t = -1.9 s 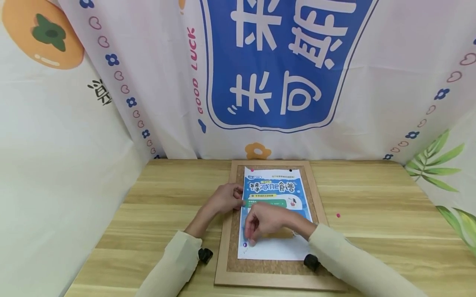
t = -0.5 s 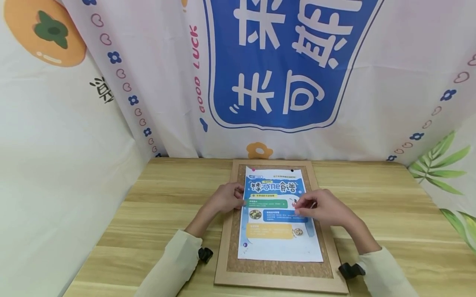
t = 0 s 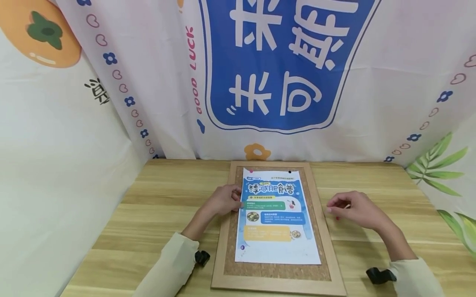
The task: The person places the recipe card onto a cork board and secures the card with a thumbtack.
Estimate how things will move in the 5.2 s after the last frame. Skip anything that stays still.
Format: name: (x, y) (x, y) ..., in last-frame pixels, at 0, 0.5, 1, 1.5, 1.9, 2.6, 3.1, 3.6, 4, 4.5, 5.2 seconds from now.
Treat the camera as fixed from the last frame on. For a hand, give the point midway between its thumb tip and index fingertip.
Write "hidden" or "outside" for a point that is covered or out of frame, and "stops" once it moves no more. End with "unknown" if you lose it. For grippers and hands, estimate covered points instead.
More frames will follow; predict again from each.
pink-red thumbtack: (336, 219) (336, 219) (336, 219) (338, 218) (337, 220) (337, 220) (337, 220) (334, 220) (324, 225) (317, 232) (312, 241)
right hand: (320, 209) (334, 213) (333, 215) (331, 218) (329, 219) (328, 219) (329, 219) (324, 219) (316, 225) (310, 232) (305, 240)

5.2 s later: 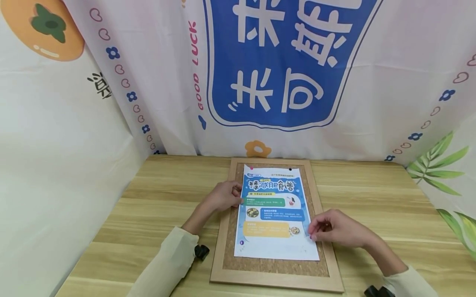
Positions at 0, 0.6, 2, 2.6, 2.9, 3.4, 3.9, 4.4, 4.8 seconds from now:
pink-red thumbtack: (311, 237) (307, 243) (304, 251) (304, 252) (303, 251) stops
right hand: (304, 236) (300, 243) (298, 251) (297, 251) (297, 251) (298, 250) stops

